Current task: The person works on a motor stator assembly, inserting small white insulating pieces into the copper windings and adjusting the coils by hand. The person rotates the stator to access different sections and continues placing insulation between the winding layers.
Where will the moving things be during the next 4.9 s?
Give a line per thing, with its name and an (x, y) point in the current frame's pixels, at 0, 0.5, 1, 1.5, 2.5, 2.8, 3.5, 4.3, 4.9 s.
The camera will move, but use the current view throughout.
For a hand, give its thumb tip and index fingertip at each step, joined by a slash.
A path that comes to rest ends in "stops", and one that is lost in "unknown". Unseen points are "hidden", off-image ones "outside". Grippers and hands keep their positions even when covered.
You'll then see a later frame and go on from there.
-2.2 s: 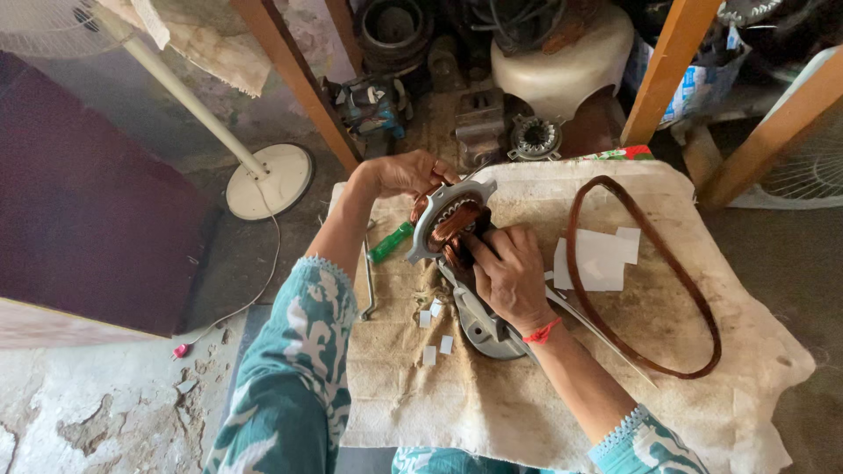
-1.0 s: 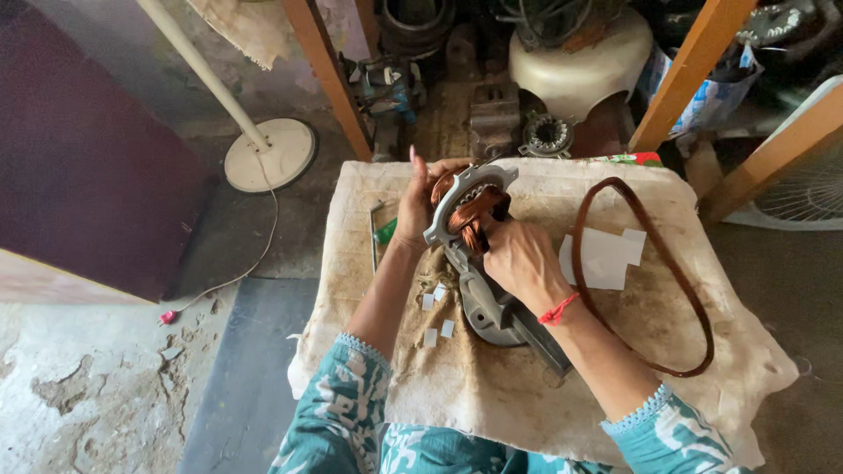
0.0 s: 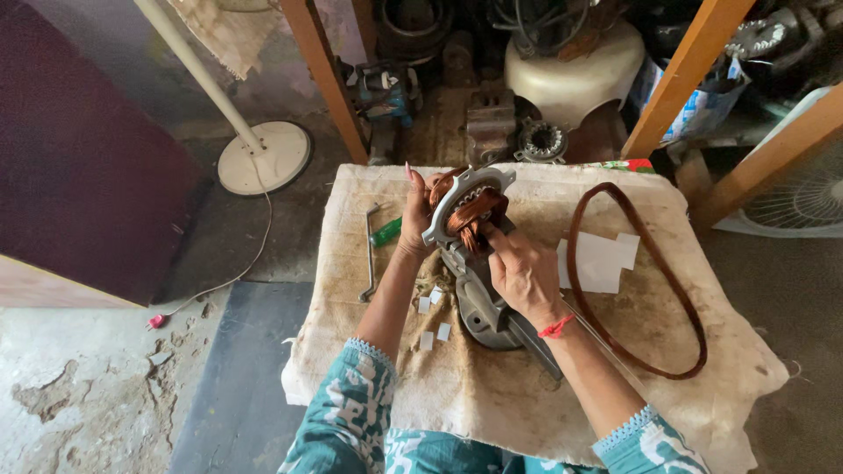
metal vise handle: hidden hidden hidden hidden hidden hidden hidden (414, 252) (430, 199)
left hand: (410, 174)/(455, 177) (405, 169)/(459, 174) (417, 144)/(450, 173) (414, 197)/(425, 192) (458, 167)/(468, 159) (484, 169)/(486, 155) (478, 182)/(463, 178) (411, 250)/(413, 253) (431, 198)/(431, 198)
right hand: (496, 247)/(483, 221) (501, 246)/(492, 219) (511, 243)/(512, 220) (513, 240)/(518, 215) (521, 184)/(514, 158) (517, 186)/(511, 161) (517, 186)/(515, 160) (516, 183)/(516, 157) (509, 197)/(525, 150)

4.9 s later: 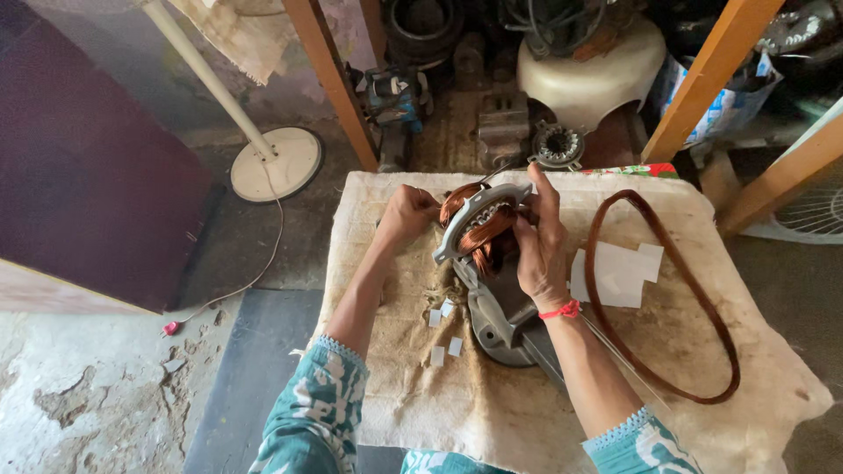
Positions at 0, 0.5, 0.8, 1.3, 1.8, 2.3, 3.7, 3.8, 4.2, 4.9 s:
motor stator with copper windings: (481, 222) (474, 226) (470, 226) (496, 186) (562, 212) (491, 284) (477, 313) (487, 337) (532, 335) (489, 293)
metal vise handle: (436, 212) (436, 216) (437, 210) (436, 227) (414, 241) stops
left hand: (438, 211)/(437, 211) (437, 215)/(438, 211) (441, 215)/(440, 211) (442, 224)/(437, 225) (440, 303)/(426, 265) (466, 309)/(461, 280) (422, 274)/(402, 199) (298, 264)/(319, 225) (457, 288)/(490, 295) (488, 256)/(498, 240)
right hand: (518, 216)/(534, 167) (502, 215)/(510, 176) (498, 213)/(509, 177) (516, 180)/(529, 153) (591, 205)/(592, 194) (510, 245)/(511, 194) (521, 253)/(486, 230) (520, 269)/(491, 235) (553, 294)/(527, 254) (507, 293)/(501, 291)

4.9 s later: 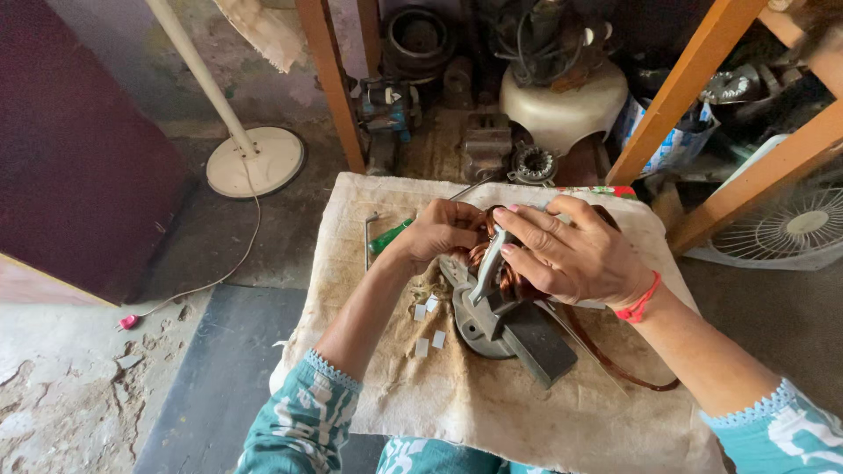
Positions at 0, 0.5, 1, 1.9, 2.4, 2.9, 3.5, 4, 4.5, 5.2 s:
motor stator with copper windings: (498, 255) (490, 235) (511, 241) (498, 261) (481, 208) (482, 215) (485, 215) (492, 217) (488, 220) (497, 221)
left hand: (484, 240)/(492, 228) (478, 227)/(486, 220) (459, 210)/(483, 211) (456, 195)/(477, 227) (457, 148)/(477, 183) (441, 159)/(462, 201) (458, 158)/(460, 198) (466, 161)/(463, 192) stops
right hand: (512, 257)/(513, 248) (498, 227)/(493, 220) (540, 236)/(539, 237) (520, 272)/(523, 272) (498, 191)/(500, 178) (516, 215)/(541, 177) (511, 219)/(519, 177) (517, 219)/(518, 185) (511, 223)/(541, 189) (548, 191)/(528, 184)

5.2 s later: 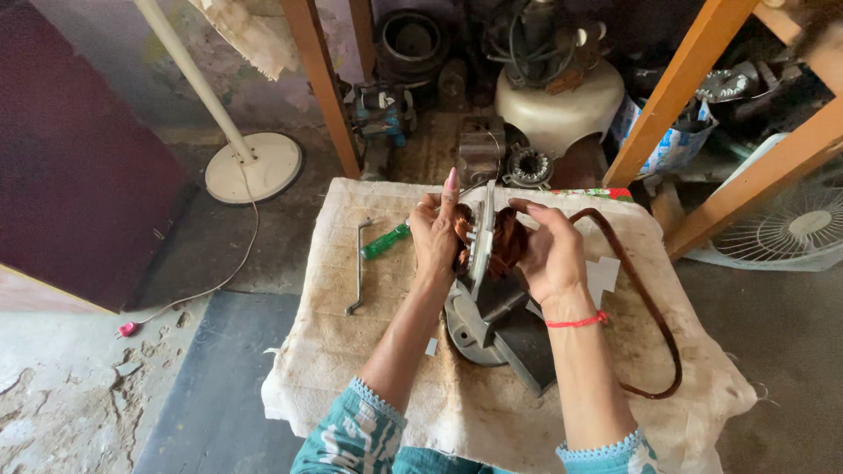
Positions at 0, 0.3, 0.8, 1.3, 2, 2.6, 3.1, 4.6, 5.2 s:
motor stator with copper windings: (486, 240) (488, 253) (493, 260) (501, 257) (507, 268) (503, 266) (496, 273) (538, 281) (528, 274)
left hand: (451, 180)/(456, 207) (452, 194)/(461, 212) (423, 199)/(458, 225) (416, 206)/(461, 224) (488, 297)/(456, 253) (503, 286)/(470, 246) (468, 265)/(463, 254) (503, 327)/(513, 290) (494, 342)/(485, 304)
right hand: (535, 208)/(516, 201) (518, 204)/(502, 210) (523, 195)/(505, 212) (529, 195)/(506, 198) (561, 207)/(537, 223) (548, 210)/(535, 232) (541, 217)/(529, 235) (582, 235)/(537, 228) (581, 236)/(542, 228)

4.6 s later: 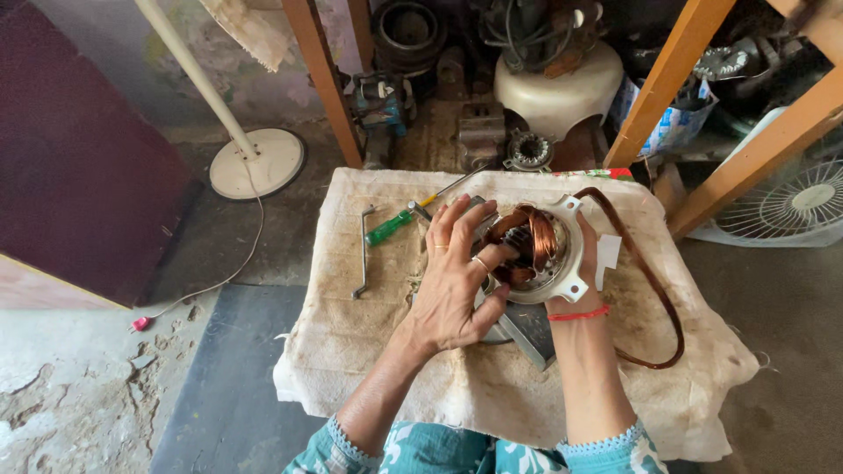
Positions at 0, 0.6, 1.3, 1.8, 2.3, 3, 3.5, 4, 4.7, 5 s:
motor stator with copper windings: (535, 250) (526, 244) (518, 248) (509, 252) (455, 271) (461, 287) (470, 262) (484, 257) (481, 203) (484, 203)
left hand: (501, 292)/(510, 255) (494, 310)/(484, 271) (484, 246)/(482, 194) (483, 236)/(470, 215) (440, 246)/(448, 232) (458, 261)/(470, 246) (465, 231)/(478, 219) (471, 235)/(471, 211) (470, 191)/(463, 176) (475, 194)/(466, 176)
right hand: (578, 207)/(534, 202) (577, 208)/(539, 202) (560, 194)/(522, 191) (556, 195)/(524, 198) (528, 211)/(489, 228) (518, 317)/(504, 227) (520, 279)/(512, 211) (542, 239)/(523, 205) (520, 197)/(510, 171) (517, 193)/(514, 177)

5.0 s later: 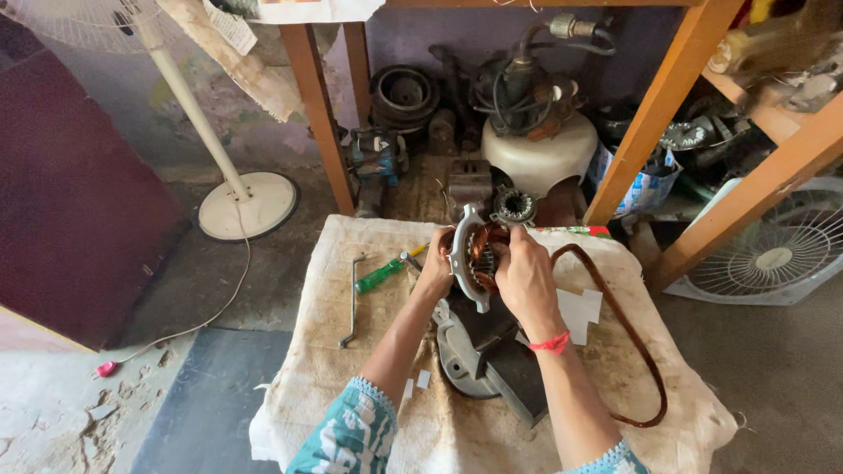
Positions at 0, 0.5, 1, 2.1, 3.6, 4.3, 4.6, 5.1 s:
motor stator with copper windings: (476, 257) (474, 258) (475, 260) (499, 282) (489, 266) (486, 280) (489, 283) (488, 288)
left hand: (466, 248)/(458, 230) (466, 247)/(459, 232) (469, 250)/(461, 234) (480, 267)/(495, 251) (470, 245)/(469, 222) (466, 255)/(460, 261) (465, 264)/(443, 269) (445, 280)/(426, 225)
right hand: (508, 250)/(504, 235) (503, 241)/(505, 215) (500, 244)/(504, 218) (525, 271)/(502, 237) (510, 268)/(499, 239) (515, 273)/(510, 264) (517, 274)/(522, 259) (521, 263)/(543, 249)

